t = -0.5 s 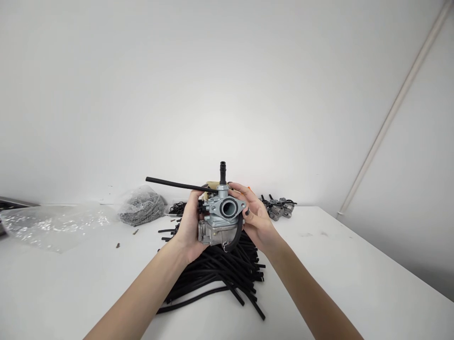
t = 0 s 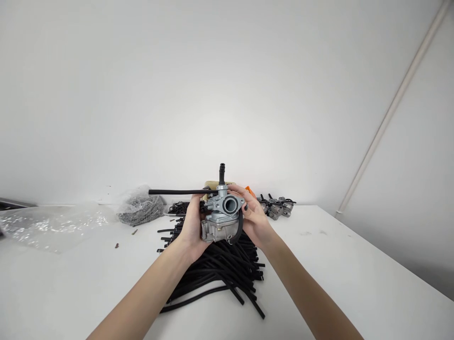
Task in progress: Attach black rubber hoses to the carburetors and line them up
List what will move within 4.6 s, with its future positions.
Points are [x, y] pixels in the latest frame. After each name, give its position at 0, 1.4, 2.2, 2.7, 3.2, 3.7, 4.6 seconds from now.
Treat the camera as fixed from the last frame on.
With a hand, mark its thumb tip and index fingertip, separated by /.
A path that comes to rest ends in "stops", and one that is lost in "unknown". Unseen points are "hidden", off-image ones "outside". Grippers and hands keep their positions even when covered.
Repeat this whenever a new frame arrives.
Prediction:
silver carburetor with black hoses: [221, 214] [202, 200] [211, 204] [213, 205] [218, 204] stops
left hand: [207, 191]/[222, 198] [201, 189]/[196, 187] [208, 191]/[205, 191] [210, 191]/[207, 192] [220, 194]/[210, 184] [221, 196]/[211, 180] [211, 186]/[211, 189]
right hand: [241, 203]/[229, 186] [215, 222]/[217, 221] [227, 209]/[229, 214] [226, 210]/[234, 212] [231, 209]/[227, 185] [231, 211]/[228, 185] [236, 204]/[227, 185]

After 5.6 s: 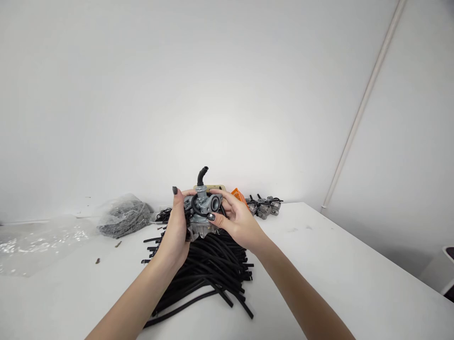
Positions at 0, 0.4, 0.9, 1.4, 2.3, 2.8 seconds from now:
silver carburetor with black hoses: [202, 211] [204, 210] [281, 184] [299, 221] [288, 205] [286, 203]
left hand: [179, 186]/[197, 194] [177, 185]/[196, 187] [180, 183]/[191, 182] [188, 186]/[195, 185] [187, 186]/[189, 185] [187, 184]/[189, 185]
right hand: [209, 214]/[208, 191] [201, 228]/[209, 192] [277, 188]/[288, 177] [298, 221]/[303, 216] [287, 204]/[288, 204] [286, 202]/[293, 200]

